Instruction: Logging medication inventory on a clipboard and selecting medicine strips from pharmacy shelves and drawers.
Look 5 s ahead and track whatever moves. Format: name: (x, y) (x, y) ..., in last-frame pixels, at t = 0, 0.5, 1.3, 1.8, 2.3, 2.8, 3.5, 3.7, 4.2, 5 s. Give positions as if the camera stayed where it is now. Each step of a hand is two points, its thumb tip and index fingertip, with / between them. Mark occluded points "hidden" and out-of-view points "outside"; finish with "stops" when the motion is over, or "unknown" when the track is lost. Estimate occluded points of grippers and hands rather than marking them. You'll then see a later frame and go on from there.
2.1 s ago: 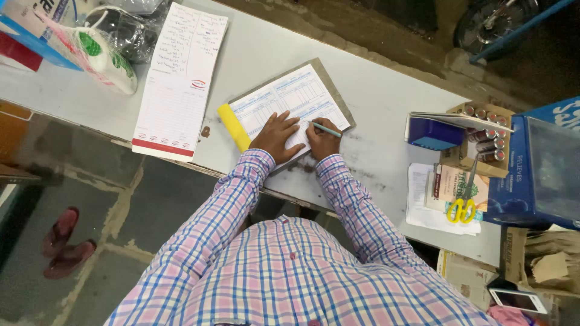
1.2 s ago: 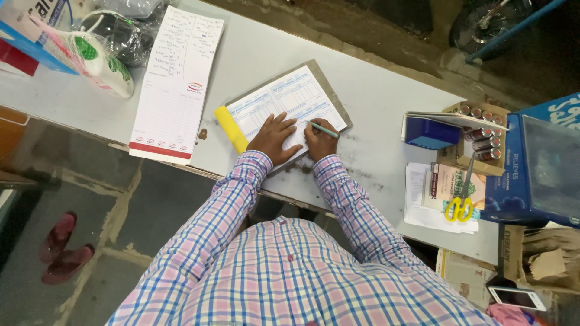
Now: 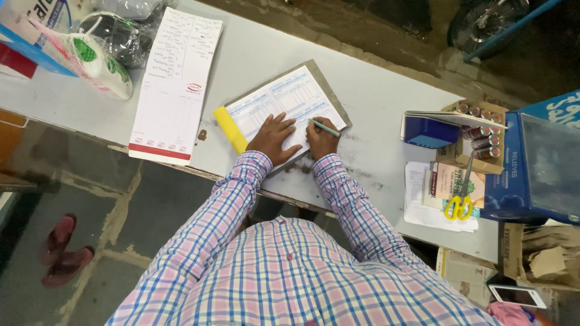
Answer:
light blue pen: (325, 128) (327, 128) (340, 120) stops
left hand: (298, 147)/(294, 126) (298, 148)/(294, 127) (298, 146)/(294, 129) (296, 133)/(295, 128) (296, 134)/(302, 121) (293, 138)/(304, 119) (296, 140)/(305, 123) (297, 143)/(308, 126) (299, 141)/(310, 127) (302, 141)/(310, 126)
right hand: (309, 122)/(311, 121) (312, 122)/(314, 121) (325, 115)/(326, 114) (326, 116)/(327, 116) (326, 115)/(327, 115) (325, 120)/(328, 117) stops

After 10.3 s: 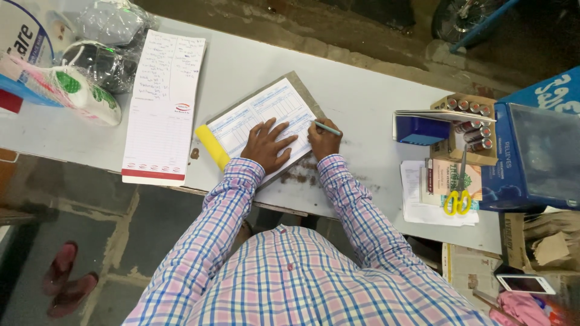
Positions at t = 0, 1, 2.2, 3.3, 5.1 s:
light blue pen: (327, 129) (331, 129) (305, 149) outside outside
left hand: (289, 150)/(294, 136) (288, 153)/(276, 119) (223, 218)/(213, 191) outside unknown
right hand: (311, 122)/(314, 122) (314, 123)/(316, 122) (292, 135)/(291, 126) outside outside

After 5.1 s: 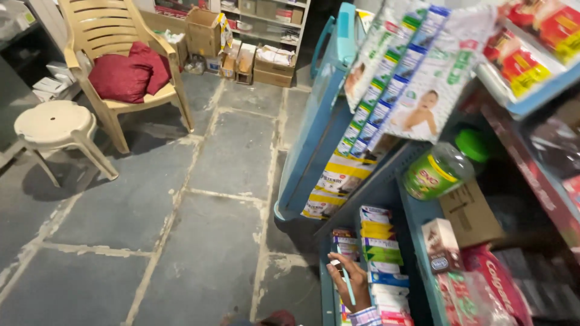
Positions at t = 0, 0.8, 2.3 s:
light blue pen: (349, 285) (299, 153) (202, 98)
right hand: (333, 268)/(334, 256) (289, 146)/(291, 140) (190, 102)/(186, 90)

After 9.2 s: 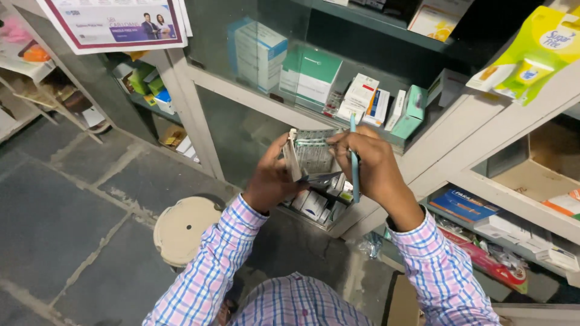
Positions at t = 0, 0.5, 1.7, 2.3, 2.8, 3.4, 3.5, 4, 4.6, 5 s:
light blue pen: (354, 159) (347, 170) (354, 158) (352, 164) (339, 161) (361, 187) (347, 186) (254, 199) (30, 290) outside
blue and white medicine box: (314, 158) (306, 158) (312, 172) (312, 161) (302, 162) (307, 175) (308, 182) (229, 204) (33, 294) outside
silver medicine strip: hidden hidden hidden hidden hidden hidden hidden hidden (0, 310) outside
left hand: (308, 188)/(296, 134) (301, 187)/(284, 138) (294, 200)/(288, 149) (301, 192)/(289, 140) (270, 151)/(306, 149) (274, 165)/(309, 165) (275, 167)/(309, 167) (193, 199)/(232, 192) outside/(35, 277) outside
right hand: (335, 155)/(346, 156) (328, 168)/(334, 163) (332, 155)/(339, 152) (322, 185)/(335, 139) (310, 184)/(324, 130) (340, 173)/(343, 162) (329, 175)/(330, 164) (239, 207)/(236, 188) (18, 305)/(4, 290) outside

